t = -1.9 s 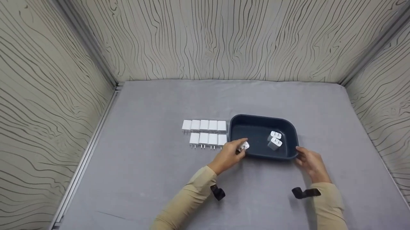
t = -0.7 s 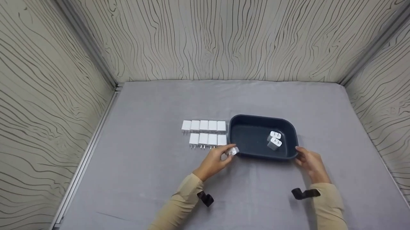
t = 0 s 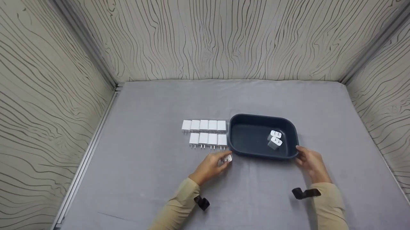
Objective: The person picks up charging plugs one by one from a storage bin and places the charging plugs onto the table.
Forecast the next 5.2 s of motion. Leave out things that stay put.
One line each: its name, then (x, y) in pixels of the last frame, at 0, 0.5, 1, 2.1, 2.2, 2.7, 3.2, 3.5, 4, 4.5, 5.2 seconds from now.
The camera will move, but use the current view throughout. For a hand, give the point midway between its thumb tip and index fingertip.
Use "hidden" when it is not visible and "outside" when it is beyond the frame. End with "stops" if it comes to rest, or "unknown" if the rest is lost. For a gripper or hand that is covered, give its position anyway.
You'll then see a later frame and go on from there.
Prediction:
left hand: (235, 163) (233, 164) (233, 164) (232, 166) (232, 166) (232, 167) (232, 168) (234, 168) (241, 170) (252, 174) (264, 167)

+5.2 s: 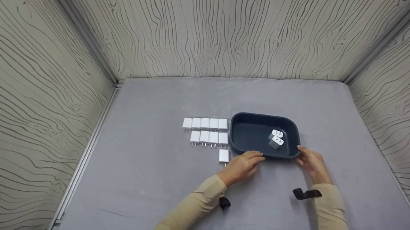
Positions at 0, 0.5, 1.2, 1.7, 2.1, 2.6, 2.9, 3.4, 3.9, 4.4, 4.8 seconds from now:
left hand: (265, 167) (269, 161) (275, 152) (276, 148) (278, 147) (280, 148) (282, 147) (283, 149) (280, 150) (278, 151) (277, 150)

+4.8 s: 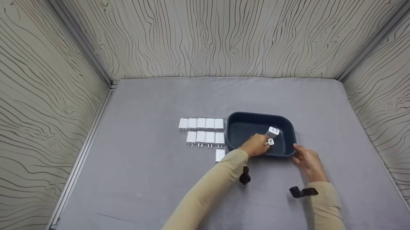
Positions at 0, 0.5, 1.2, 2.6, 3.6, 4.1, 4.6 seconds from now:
white charging plug: (270, 142) (268, 141) (264, 143) (253, 144) (244, 143) (238, 142) (233, 143)
left hand: (273, 149) (273, 147) (269, 147) (259, 148) (250, 147) (244, 146) (239, 147)

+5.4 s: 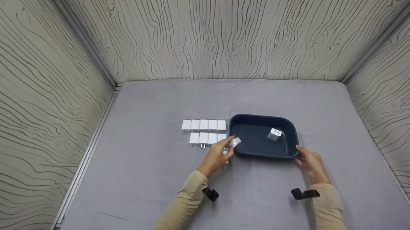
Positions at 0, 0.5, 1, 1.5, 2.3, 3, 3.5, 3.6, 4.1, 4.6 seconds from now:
white charging plug: (234, 143) (230, 142) (224, 141) (218, 145) (215, 152) stops
left hand: (238, 148) (234, 147) (228, 147) (222, 151) (220, 157) (220, 160) (220, 160) (221, 161) (219, 165) (219, 166)

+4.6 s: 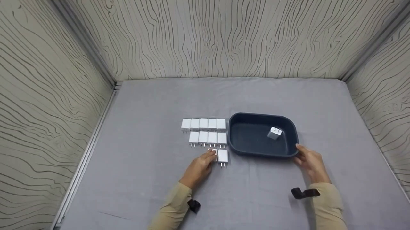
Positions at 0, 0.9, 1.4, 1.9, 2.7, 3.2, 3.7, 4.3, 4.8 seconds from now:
left hand: (219, 165) (223, 166) (229, 168) (236, 169) (251, 172) (257, 167) (262, 163) (269, 156) (272, 149)

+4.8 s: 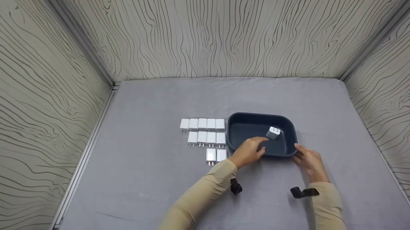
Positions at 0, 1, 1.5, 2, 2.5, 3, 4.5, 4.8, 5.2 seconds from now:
white charging plug: (274, 132) (274, 132) (276, 131) (277, 133) (272, 136) (269, 138) stops
left hand: (271, 148) (275, 137) (279, 138) (278, 141) (273, 143) (271, 142) stops

